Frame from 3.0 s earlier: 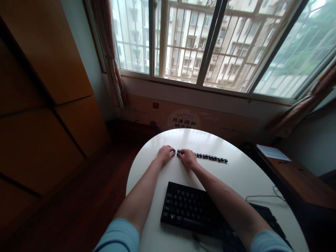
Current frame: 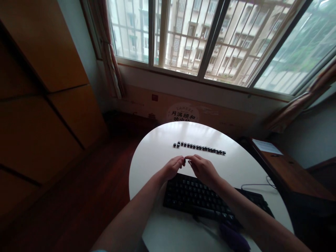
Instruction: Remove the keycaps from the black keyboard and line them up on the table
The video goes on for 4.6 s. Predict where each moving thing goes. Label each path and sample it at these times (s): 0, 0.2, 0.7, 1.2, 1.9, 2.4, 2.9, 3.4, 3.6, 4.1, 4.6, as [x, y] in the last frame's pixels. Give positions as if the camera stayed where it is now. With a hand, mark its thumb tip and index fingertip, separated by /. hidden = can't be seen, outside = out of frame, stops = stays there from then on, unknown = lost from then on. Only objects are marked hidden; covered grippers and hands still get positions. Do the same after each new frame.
wire keycap puller: hidden hidden hidden hidden [197, 173] [191, 181] [200, 175] [199, 169] [200, 168] hidden hidden
black keycap: [184, 161] [183, 160] [182, 147] stops
black keycap: hidden hidden hidden hidden hidden hidden hidden [187, 164] [187, 163] [186, 160] [188, 146]
left hand: [183, 158]/[184, 166] [182, 157]/[183, 165] [171, 151]/[172, 157] [173, 153]/[173, 159] [184, 173]/[181, 173] [183, 173]/[180, 173] [189, 169]/[189, 174] [187, 161]/[188, 166] [186, 158]/[188, 166] [186, 156]/[185, 163] [175, 151]/[176, 158]
right hand: [190, 162]/[185, 160] [186, 161]/[182, 159] [183, 147]/[183, 148] [194, 141]/[189, 145] [191, 174]/[189, 178] [188, 180]/[187, 185] [196, 173]/[194, 178] [203, 164]/[197, 155] [206, 162]/[201, 152] [187, 162]/[184, 160] [189, 150]/[188, 149]

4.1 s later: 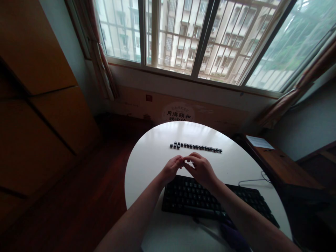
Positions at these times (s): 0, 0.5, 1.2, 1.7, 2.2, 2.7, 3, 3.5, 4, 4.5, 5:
wire keycap puller: hidden hidden hidden [203, 170] [199, 175] [195, 184] [201, 177] [198, 183] hidden hidden hidden
black keycap: [184, 162] [185, 147] [182, 148] stops
black keycap: hidden hidden hidden hidden hidden hidden hidden [189, 174] [187, 168] [187, 148] [185, 148]
left hand: [183, 158]/[183, 165] [171, 153]/[173, 160] [172, 153]/[172, 164] [181, 166]/[177, 170] [185, 175]/[181, 176] [186, 176]/[181, 177] [187, 174]/[182, 176] [187, 171]/[187, 173] [186, 168]/[186, 172] [173, 156]/[176, 159] [176, 157]/[179, 163]
right hand: [185, 164]/[181, 162] [186, 150]/[185, 149] [183, 149]/[182, 147] [205, 162]/[197, 169] [194, 177]/[192, 180] [192, 185]/[191, 189] [199, 176]/[199, 180] [194, 181]/[191, 185] [191, 173]/[185, 168] [188, 149]/[187, 148] [186, 149]/[185, 147]

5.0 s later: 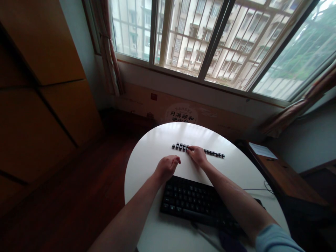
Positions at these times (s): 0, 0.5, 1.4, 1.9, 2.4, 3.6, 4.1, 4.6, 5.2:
wire keycap puller: hidden [207, 152] [204, 181] [208, 183] [216, 183] hidden hidden [217, 183] [213, 182]
left hand: [178, 157]/[180, 164] [182, 163]/[179, 169] [190, 180]/[193, 176] [189, 179]/[192, 178] [192, 171]/[192, 175] [175, 154]/[174, 146] [177, 154]/[177, 147] [190, 177]/[195, 172] [191, 181]/[195, 174]
right hand: [188, 150]/[187, 149] [212, 145]/[200, 149] [198, 177]/[199, 187] [207, 177]/[205, 186] [212, 180]/[208, 187] [192, 151]/[192, 150] [192, 149]/[192, 148] [213, 177]/[207, 185] [209, 173]/[210, 185]

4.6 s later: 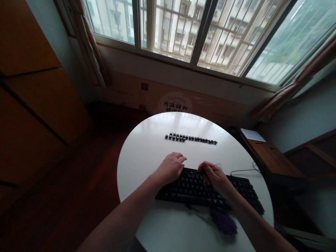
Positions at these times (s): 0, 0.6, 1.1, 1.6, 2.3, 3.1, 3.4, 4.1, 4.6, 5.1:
black keycap: hidden hidden hidden hidden [188, 162] [187, 141] stops
left hand: [183, 165]/[188, 160] [183, 168]/[188, 162] [184, 169]/[188, 162] [186, 169]/[188, 164] [189, 162]/[189, 166] [177, 154]/[178, 159] [178, 155]/[178, 161] [187, 172]/[188, 162] [192, 184]/[193, 165] [192, 184]/[193, 164]
right hand: [204, 163]/[198, 171] [200, 160]/[202, 171] [197, 165]/[198, 176] [207, 163]/[204, 173] [199, 166]/[191, 158] [187, 141]/[187, 140] [187, 141]/[187, 139] [209, 162]/[204, 168] [201, 163]/[202, 171] [200, 169]/[201, 178]

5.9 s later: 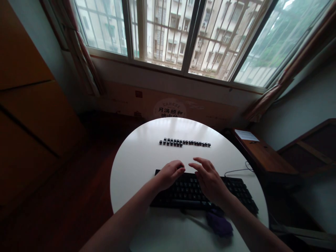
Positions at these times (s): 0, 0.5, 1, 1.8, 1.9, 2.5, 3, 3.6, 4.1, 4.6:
wire keycap puller: hidden hidden hidden hidden hidden [213, 159] [207, 174] [202, 174] [206, 176] hidden
black keycap: [183, 169] [182, 166] [184, 146] stops
left hand: [185, 169]/[183, 172] [183, 167]/[184, 168] [175, 161]/[177, 161] [174, 162]/[176, 162] [174, 162]/[176, 161] [177, 169]/[177, 169] [189, 187]/[190, 169] [190, 190]/[191, 169] [191, 185]/[192, 171] [187, 171]/[186, 173]
right hand: [198, 173]/[189, 168] [184, 168]/[180, 164] [185, 147]/[184, 144] [185, 146]/[184, 144] [186, 146]/[184, 144] [218, 148]/[205, 156] [203, 171]/[203, 179] [196, 171]/[197, 179] [205, 170]/[203, 179] [204, 173]/[197, 172]

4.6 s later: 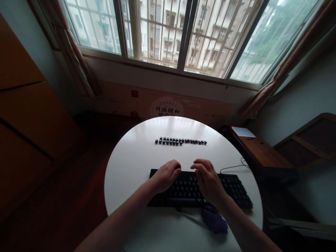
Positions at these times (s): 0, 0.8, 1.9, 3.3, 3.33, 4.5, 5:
wire keycap puller: hidden hidden hidden hidden hidden [205, 145] [205, 171]
black keycap: [179, 169] [185, 143] stops
left hand: [181, 169]/[180, 172] [165, 154]/[169, 156] [167, 156]/[169, 159] [167, 156]/[169, 159] [167, 156]/[168, 159] [169, 161]/[168, 164] [187, 183]/[185, 167]
right hand: [197, 171]/[190, 170] [186, 145]/[185, 143] [181, 144]/[181, 144] [184, 145]/[183, 143] [184, 145]/[183, 143] [207, 138]/[196, 143] [202, 171]/[199, 172]

